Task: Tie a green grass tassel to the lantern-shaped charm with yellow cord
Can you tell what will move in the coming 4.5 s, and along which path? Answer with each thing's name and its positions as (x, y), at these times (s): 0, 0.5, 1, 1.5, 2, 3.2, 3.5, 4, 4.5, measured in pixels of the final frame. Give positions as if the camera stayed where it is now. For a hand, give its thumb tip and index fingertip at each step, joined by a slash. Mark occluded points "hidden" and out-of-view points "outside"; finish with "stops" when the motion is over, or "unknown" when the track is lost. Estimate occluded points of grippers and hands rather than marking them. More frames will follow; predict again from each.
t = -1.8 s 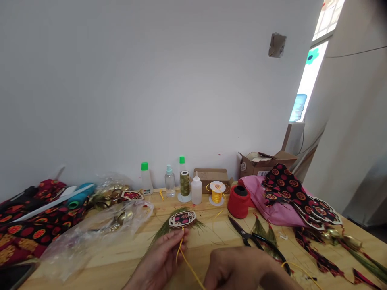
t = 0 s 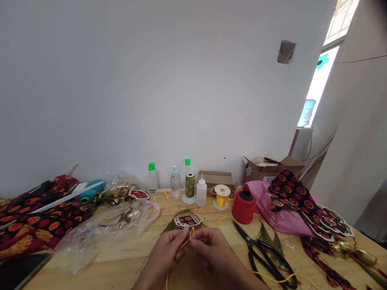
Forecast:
length of yellow cord: (191, 235) (207, 228) (258, 226) (325, 289) (237, 279) (187, 233) (187, 232) (182, 236) (190, 242)
left hand: (192, 227)/(190, 243) (185, 224)/(184, 237) (187, 225)/(185, 236) (186, 230)/(185, 232) (185, 230)/(185, 229) (193, 235)/(192, 238) (189, 233)/(183, 227) (188, 234)/(185, 225) (189, 235)/(189, 226)
right hand: (190, 241)/(190, 244) (222, 226)/(213, 225) unknown

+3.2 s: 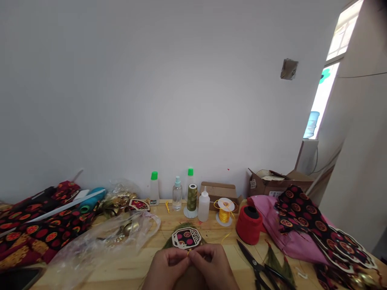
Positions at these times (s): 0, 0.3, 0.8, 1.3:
length of yellow cord: (189, 253) (189, 252) (184, 256) (192, 264)
left hand: (196, 256)/(194, 259) (192, 253)/(185, 245) (191, 254)/(187, 243) (191, 256)/(192, 245)

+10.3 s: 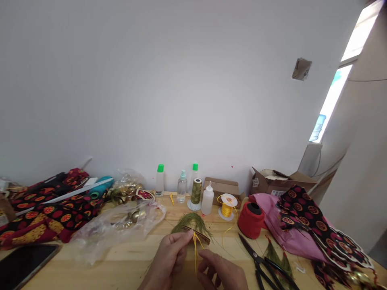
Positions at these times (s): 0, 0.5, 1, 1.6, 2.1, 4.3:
lantern-shaped charm: (198, 235) (198, 237) (197, 236) (197, 238) (202, 249) (203, 221)
length of yellow cord: (196, 253) (198, 245) (199, 255) (207, 252) (219, 248) (205, 252)
left hand: (191, 229)/(183, 249) (192, 230)/(187, 250) (190, 229)/(185, 247) (193, 231)/(196, 246) (193, 232)/(196, 246) (203, 246)/(205, 248)
right hand: (201, 270)/(199, 255) (212, 262)/(208, 254) (206, 277)/(206, 281) (232, 245)/(223, 254) (240, 220)/(230, 213) (214, 228)/(212, 242)

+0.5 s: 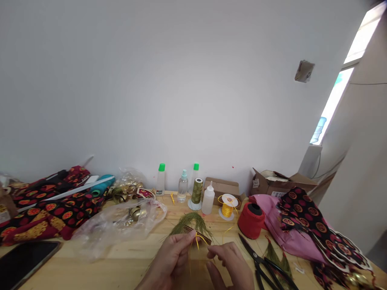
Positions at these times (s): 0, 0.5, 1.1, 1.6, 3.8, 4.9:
lantern-shaped charm: (200, 236) (199, 235) (198, 237) (203, 249) (204, 221) (200, 227)
length of yellow cord: (200, 244) (201, 254) (209, 251) (221, 247) (206, 251) (201, 240)
left hand: (194, 229)/(188, 248) (191, 228)/(186, 246) (195, 230)/(197, 245) (195, 232)/(197, 245) (204, 245)/(206, 247) (203, 238)/(198, 255)
right hand: (213, 261)/(209, 253) (207, 276)/(208, 280) (234, 245)/(224, 254) (242, 220)/(232, 213) (215, 228)/(213, 241) (202, 240)/(202, 247)

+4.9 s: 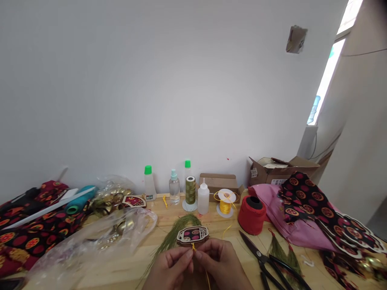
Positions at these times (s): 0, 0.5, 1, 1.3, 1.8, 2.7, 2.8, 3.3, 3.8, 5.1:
left hand: (196, 249)/(192, 270) (193, 249)/(192, 260) (198, 252)/(199, 256) (195, 249)/(192, 270) (196, 249)/(196, 263) (190, 243)/(189, 258) (190, 243)/(191, 257) (193, 247)/(195, 257) (197, 253)/(202, 259) (197, 253)/(194, 256)
right hand: (194, 252)/(197, 258) (192, 256)/(193, 260) (194, 257)/(192, 263) (192, 266)/(186, 268) (195, 260)/(189, 264) (196, 261)/(192, 263) (196, 259)/(193, 261) (196, 257)/(191, 261) (191, 265)/(188, 264) (198, 261)/(189, 263)

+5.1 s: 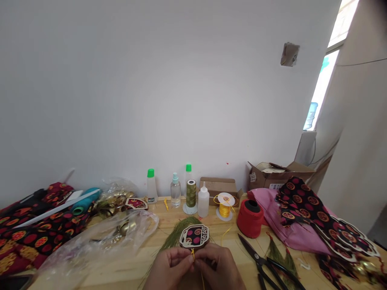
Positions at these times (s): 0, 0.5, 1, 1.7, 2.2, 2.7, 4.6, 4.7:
length of yellow cord: (194, 256) (193, 258) (192, 256) (193, 255) (193, 258) (193, 255) (200, 264) (195, 262)
left hand: (197, 253)/(195, 256) (197, 254)/(192, 275) (199, 259)/(192, 273) (197, 250)/(193, 265) (196, 250)/(191, 264) unknown
right hand: (199, 262)/(189, 263) (198, 262)/(193, 261) (196, 260)/(193, 257) (196, 256)/(192, 258) (201, 256)/(204, 253) (195, 253)/(193, 247) unknown

